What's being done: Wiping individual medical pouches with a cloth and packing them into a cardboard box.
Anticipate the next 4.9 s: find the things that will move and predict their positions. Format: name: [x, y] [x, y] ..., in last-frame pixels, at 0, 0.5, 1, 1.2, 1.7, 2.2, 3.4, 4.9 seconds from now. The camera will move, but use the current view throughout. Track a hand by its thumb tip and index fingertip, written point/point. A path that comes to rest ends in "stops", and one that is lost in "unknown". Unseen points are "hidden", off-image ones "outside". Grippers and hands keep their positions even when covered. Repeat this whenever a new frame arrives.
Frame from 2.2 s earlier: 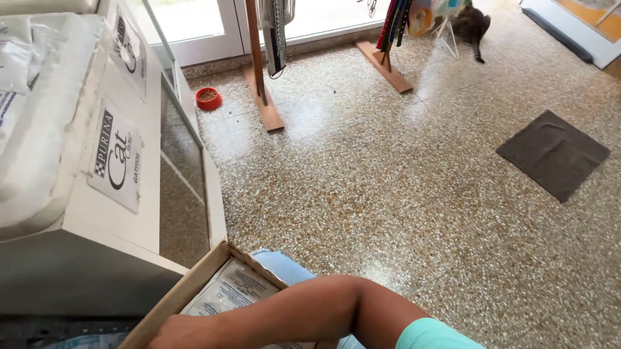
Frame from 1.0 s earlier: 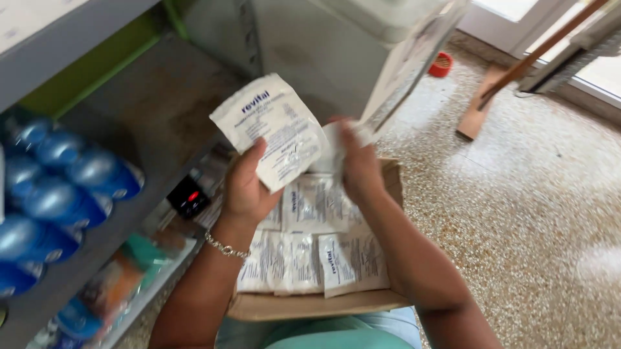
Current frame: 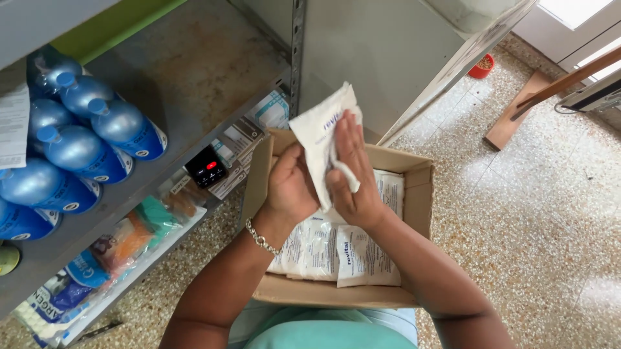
white wiping cloth: [345, 167] [298, 186] [353, 145] [328, 149] [332, 124] [372, 136] [316, 172] [328, 165]
white Revital pouch: [323, 141] [325, 151] [319, 159] [298, 149] [308, 152] [310, 143] [301, 143] [295, 188]
left hand: [305, 138]/[330, 126] [297, 130]/[340, 119] [272, 128]/[341, 117] [255, 131]/[321, 112] [259, 128]/[320, 107] [257, 121]/[300, 97] [281, 133]/[317, 115] [312, 235]/[315, 205]
right hand: [332, 176]/[337, 123] [298, 224]/[286, 169] [340, 156]/[345, 101] [314, 179]/[323, 121] [322, 154]/[325, 113] [338, 145]/[339, 133] [307, 185]/[299, 139] [316, 180]/[330, 167]

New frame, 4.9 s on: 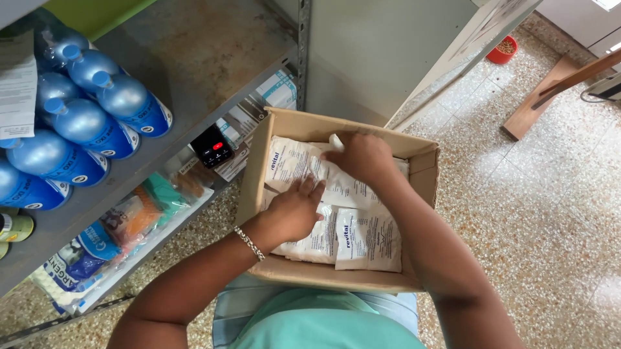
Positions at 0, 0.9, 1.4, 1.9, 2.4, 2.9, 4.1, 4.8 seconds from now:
white wiping cloth: [336, 142] [330, 157] [338, 141] [341, 143] [342, 139] [344, 134] [390, 60] [290, 106]
white Revital pouch: [303, 167] [302, 167] [331, 158] stops
white Revital pouch: hidden hidden hidden outside outside outside [313, 104] [332, 97]
left hand: [318, 213]/[321, 183] [323, 227]/[329, 183] [353, 202]/[350, 178] outside outside outside [273, 42]/[341, 55] [293, 95]/[342, 83]
right hand: [322, 157]/[337, 145] [331, 162]/[326, 151] [335, 145]/[334, 133] [336, 146]/[330, 131] [335, 144]/[333, 126] [337, 137]/[337, 125] [412, 43]/[398, 56] [294, 155]/[275, 112]

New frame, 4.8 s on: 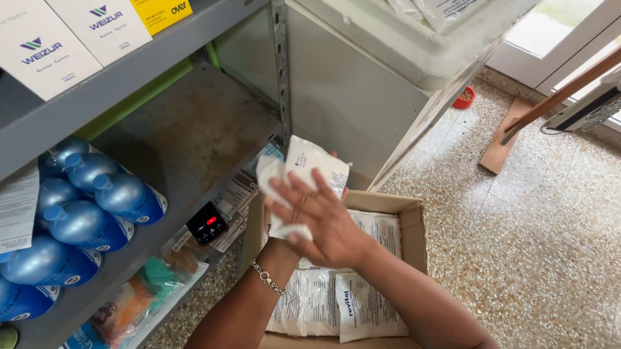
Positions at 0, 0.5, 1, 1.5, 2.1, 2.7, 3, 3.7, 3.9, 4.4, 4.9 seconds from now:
white wiping cloth: [278, 194] [327, 181] [295, 215] [395, 155] [371, 153] [302, 185] [297, 200] [344, 255] [348, 257] [396, 243] [412, 244]
white Revital pouch: [315, 174] [306, 196] [304, 183] [345, 186] [289, 208] [287, 219] [278, 207] [272, 199] [286, 203] [342, 241] [377, 252]
left hand: [279, 175]/[323, 158] [273, 173]/[318, 155] [267, 171]/[302, 151] [297, 179]/[327, 167] [285, 192]/[314, 176] [258, 185]/[297, 161] [248, 176]/[295, 146] [220, 179]/[277, 139] [237, 184]/[289, 144] [278, 180]/[332, 193] [355, 233]/[350, 216]
right hand: [286, 238]/[265, 202] [311, 193]/[316, 146] [298, 222]/[288, 201] [373, 156]/[360, 135] [363, 167]/[360, 148] [296, 207]/[286, 169] [287, 227]/[279, 180] [312, 242]/[307, 234] [322, 240]/[318, 228] [372, 236]/[369, 207] [394, 224]/[389, 206]

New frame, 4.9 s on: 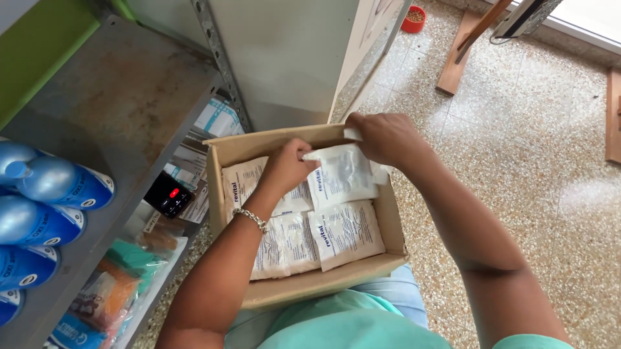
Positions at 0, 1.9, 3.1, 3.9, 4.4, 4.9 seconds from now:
white wiping cloth: [374, 165] [274, 125] [283, 133] [293, 131] [330, 134] [311, 53]
white Revital pouch: hidden hidden outside [239, 0] [268, 139] [267, 131]
left hand: [319, 168]/[312, 153] outside outside outside [176, 85]/[259, 98] [192, 106]/[263, 78]
right hand: [353, 149]/[347, 133] [292, 122]/[282, 105] [296, 130]/[281, 117] [297, 101]/[285, 92] [294, 119]/[294, 104] [332, 36]/[325, 23]

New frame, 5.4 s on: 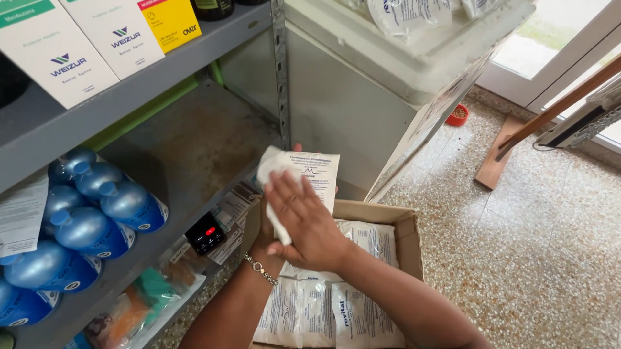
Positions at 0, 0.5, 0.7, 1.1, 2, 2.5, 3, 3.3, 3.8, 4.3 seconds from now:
white wiping cloth: [275, 189] [288, 157] [319, 160] [305, 184] [331, 153] [355, 132] [271, 198] [311, 157] [314, 213] [340, 229]
white Revital pouch: [310, 189] [303, 194] [300, 194] [280, 190] [307, 197] [336, 159] [297, 192] [293, 198] [285, 189] [315, 204]
left hand: [256, 164]/[303, 143] [245, 178]/[295, 149] [243, 176]/[297, 144] [235, 172]/[273, 141] [278, 174]/[300, 148] [280, 168]/[289, 153] [245, 168]/[283, 144] [246, 175]/[291, 144] [235, 168]/[269, 138] [305, 174]/[308, 167]
right hand: [264, 258]/[265, 187] [283, 210]/[276, 168] [308, 181]/[315, 142] [283, 217]/[301, 167] [322, 164]/[331, 138] [352, 160]/[356, 153] [273, 234]/[262, 191] [303, 185]/[304, 149] [322, 188]/[309, 170] [310, 190]/[316, 194]

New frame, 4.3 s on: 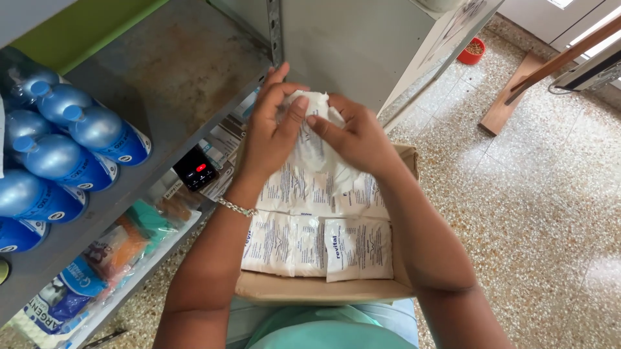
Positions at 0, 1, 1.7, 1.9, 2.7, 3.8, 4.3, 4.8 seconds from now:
white wiping cloth: [340, 165] [377, 204] [373, 203] [369, 197] [327, 128] hidden hidden [313, 145]
white Revital pouch: [312, 136] [320, 185] [318, 185] stops
left hand: [302, 100]/[306, 94] [299, 160]/[301, 149] [288, 155]/[290, 162] [294, 154]/[291, 160] [303, 130]/[294, 128] outside outside outside
right hand: [308, 120]/[314, 126] [338, 173]/[350, 164] [339, 179]/[352, 174] [333, 166]/[346, 161] [337, 110]/[343, 99] [326, 110]/[318, 126] unknown

